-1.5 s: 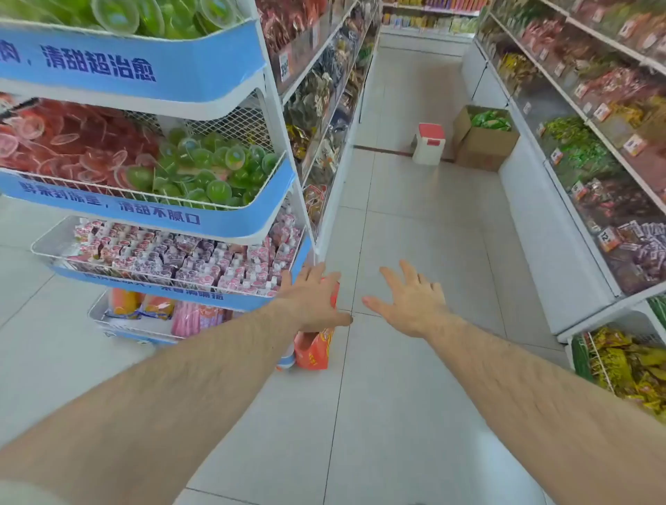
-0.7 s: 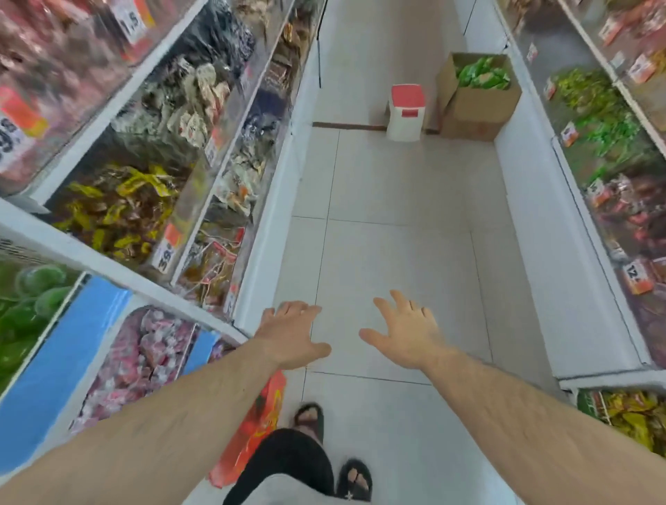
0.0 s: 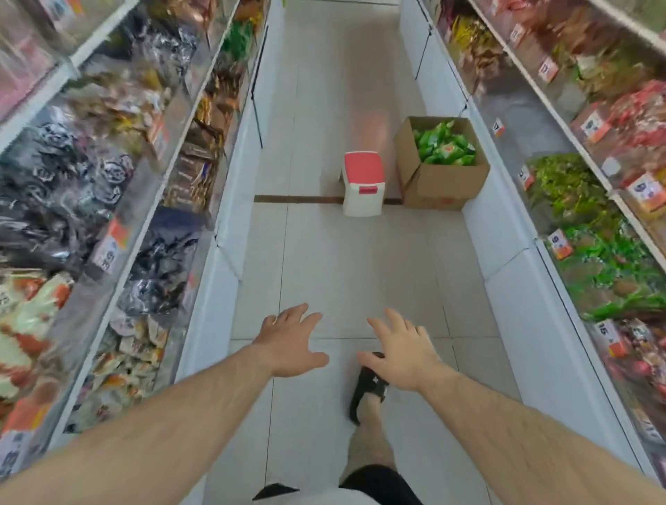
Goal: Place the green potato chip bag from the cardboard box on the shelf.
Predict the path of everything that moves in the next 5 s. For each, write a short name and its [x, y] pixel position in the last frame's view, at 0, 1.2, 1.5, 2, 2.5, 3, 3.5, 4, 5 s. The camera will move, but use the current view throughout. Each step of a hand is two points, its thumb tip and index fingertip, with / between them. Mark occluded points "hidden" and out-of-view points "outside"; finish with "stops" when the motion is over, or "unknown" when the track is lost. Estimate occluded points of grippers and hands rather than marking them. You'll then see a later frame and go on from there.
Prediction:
clear plastic shelf bin: hidden [500, 98] [500, 98] [500, 98] [500, 98] [503, 92] [492, 91] [485, 91] [485, 91]
left hand: [327, 355]/[321, 309] [395, 76]/[397, 71] [434, 62]/[437, 60] [466, 63]/[471, 71] [484, 97]/[493, 93] [491, 100]/[489, 100] [479, 104]/[481, 106] [457, 118]/[467, 117] [449, 114]/[455, 116]
right hand: [358, 349]/[370, 315] [411, 80]/[422, 84] [442, 72]/[451, 80] [467, 73]/[474, 87] [477, 94]/[487, 101] [482, 101]/[489, 109] [472, 106]/[481, 111] [460, 132]/[462, 136] [448, 141]/[465, 135]

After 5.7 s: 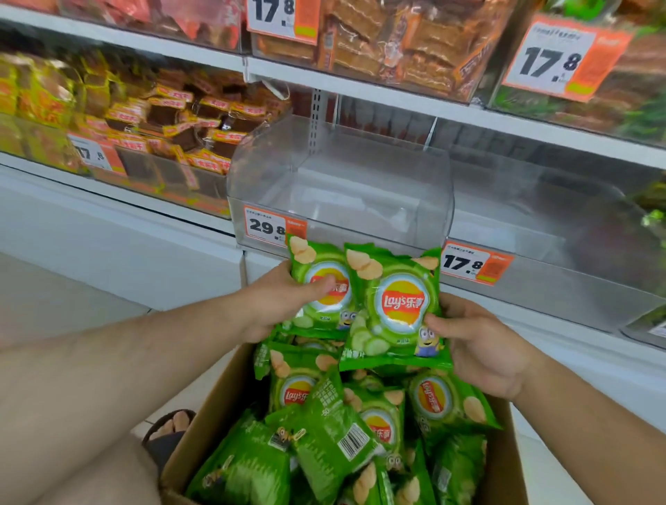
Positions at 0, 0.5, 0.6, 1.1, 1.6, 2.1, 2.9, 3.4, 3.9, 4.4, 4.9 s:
green Lay's chip bag: [321, 292] [326, 249] [327, 237] [325, 211] hidden hidden hidden hidden [311, 142] stops
green Lay's chip bag: [395, 307] [374, 284] [378, 277] [353, 159] [316, 162] [306, 172] stops
green Lay's chip bag: [331, 437] [331, 437] [331, 437] [331, 437] [331, 437] [331, 437] [331, 437] [331, 437] [331, 437] [339, 367] [282, 302]
left hand: [338, 282]/[334, 273] [376, 292]/[355, 251] [369, 285]/[357, 251] [286, 154]/[271, 163] [270, 193]/[247, 181] [261, 195]/[245, 181] [255, 190]/[244, 179] [261, 180]/[228, 163] [315, 319]/[316, 303] [317, 303]/[297, 311] [290, 307]/[305, 297]
right hand: [424, 330]/[391, 304] [390, 312]/[380, 272] [395, 305]/[374, 263] [355, 146]/[335, 154] [306, 160]/[313, 159] [294, 173]/[298, 175] [299, 155]/[294, 178] [297, 160]/[310, 178] [313, 283]/[328, 287] [337, 332]/[353, 343] [338, 308]/[347, 322]

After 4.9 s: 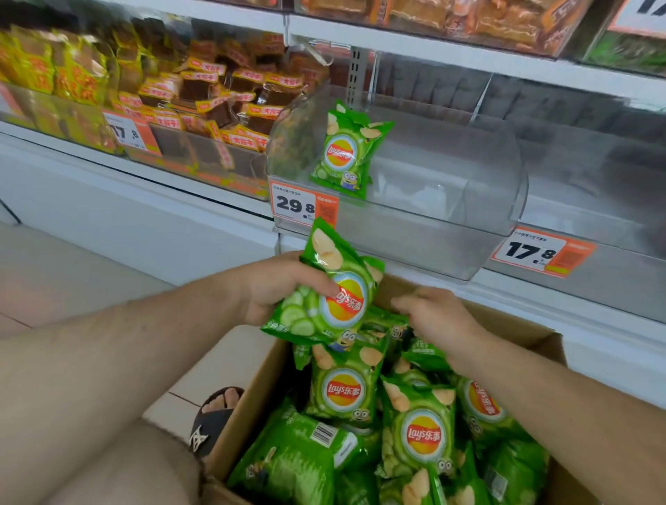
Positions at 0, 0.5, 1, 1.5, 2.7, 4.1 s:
green Lay's chip bag: [328, 292] [318, 268] [334, 273] [341, 305] [332, 131] [337, 146]
green Lay's chip bag: [346, 383] [354, 359] [410, 312] [394, 275] [328, 169] [315, 175]
left hand: [339, 299]/[353, 286] [313, 263]/[323, 244] [337, 268]/[343, 247] [407, 244]/[402, 242] [317, 225]/[324, 176] [374, 321]/[383, 287]
right hand: [387, 299]/[395, 315] [357, 350]/[374, 342] [438, 287]/[413, 283] [426, 236]/[389, 237] [316, 176]/[381, 142] [404, 375]/[411, 356]

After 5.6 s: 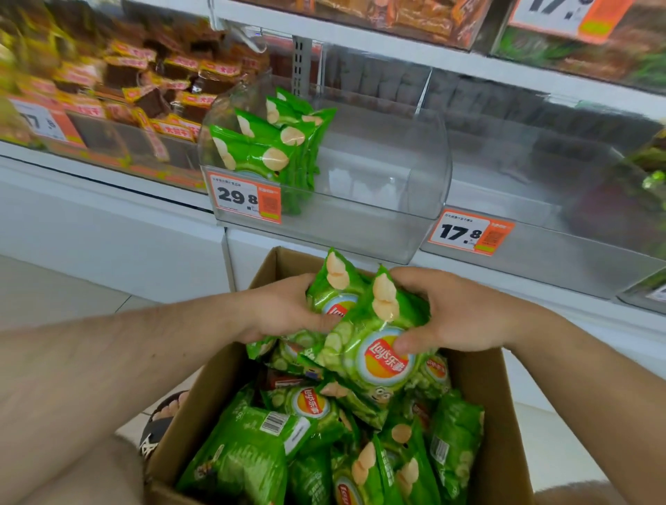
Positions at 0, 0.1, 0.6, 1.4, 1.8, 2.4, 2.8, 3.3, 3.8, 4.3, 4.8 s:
green Lay's chip bag: [333, 295] [334, 289] [309, 310] [390, 167] [422, 113] [376, 119] [345, 113] [340, 114] stops
green Lay's chip bag: [375, 344] [371, 341] [350, 279] [369, 152] [366, 145] [358, 152] [340, 151] [333, 155] stops
green Lay's chip bag: hidden hidden [363, 377] [363, 377] [363, 377] [363, 377] [363, 377] [363, 377] [363, 377] [359, 385] [340, 315]
left hand: [348, 327]/[349, 301] [356, 304]/[356, 288] [349, 287]/[348, 250] [310, 155]/[317, 171] [279, 208]/[287, 185] [297, 211]/[303, 195] [298, 215]/[303, 197] [290, 219]/[297, 191] [312, 251]/[329, 235] [332, 328]/[346, 320] [353, 306]/[337, 317]
right hand: [392, 351]/[371, 296] [380, 341]/[366, 282] [373, 271]/[414, 193] [367, 156]/[359, 135] [340, 146]/[378, 125] [335, 153]/[410, 136] [331, 163]/[337, 147] [323, 166]/[329, 161] [338, 166]/[336, 158] [358, 409]/[383, 373] [322, 317]/[335, 330]

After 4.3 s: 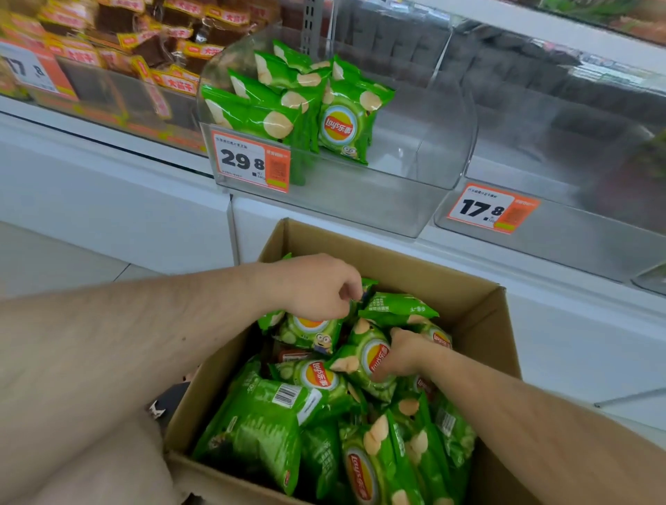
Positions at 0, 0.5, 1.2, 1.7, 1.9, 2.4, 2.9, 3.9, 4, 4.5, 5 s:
green Lay's chip bag: [367, 359] [357, 289] [324, 276] [327, 268] [330, 269] [353, 290] [331, 320] hidden hidden [352, 100] [350, 107]
green Lay's chip bag: [375, 465] [375, 465] [400, 440] [401, 292] [412, 279] [413, 342] [394, 298] [412, 54] [401, 64] [351, 135] [340, 142]
left hand: [347, 303]/[360, 295] [374, 281]/[351, 291] [340, 280]/[337, 265] [347, 273]/[336, 245] [338, 279]/[345, 249] [356, 306]/[373, 282] [386, 316]/[389, 265] [309, 152]/[310, 147] [303, 174]/[314, 162] [314, 203]/[327, 178] [317, 204]/[328, 183]
right hand: [366, 383]/[390, 348] [341, 291]/[348, 304] [395, 409]/[389, 377] [419, 309]/[402, 298] [443, 305]/[412, 272] [393, 319]/[383, 258] [373, 266]/[395, 209] [400, 74]/[396, 69] [388, 75]/[390, 71] [345, 150]/[394, 96] [335, 164]/[330, 143]

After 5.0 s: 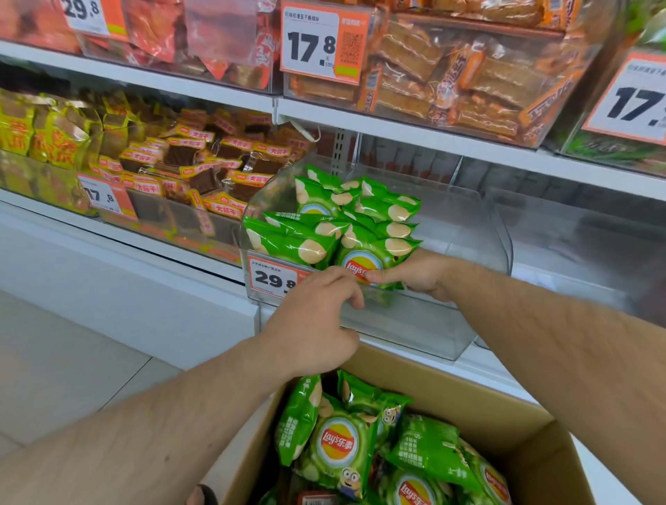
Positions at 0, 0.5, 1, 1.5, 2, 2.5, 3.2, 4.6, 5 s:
green Lay's chip bag: outside outside outside outside [358, 466] [343, 414] [353, 484] [383, 325] [382, 313]
green Lay's chip bag: [430, 448] [430, 448] [430, 448] [430, 448] [430, 448] [427, 443] [455, 429] [443, 240] [432, 236]
left hand: [349, 334]/[360, 308] [353, 337]/[377, 314] [353, 447]/[368, 427] [350, 465]/[359, 429] [394, 463]/[379, 441] [376, 414]/[362, 382] outside/[379, 433] [394, 342]/[384, 298] [386, 330]/[383, 292]
right hand: [365, 280]/[360, 258] [366, 285]/[407, 255] outside/[389, 502] outside [416, 434]/[403, 401] [444, 474]/[441, 428] [469, 428]/[458, 391] [432, 235]/[455, 220] [376, 397]/[384, 393]

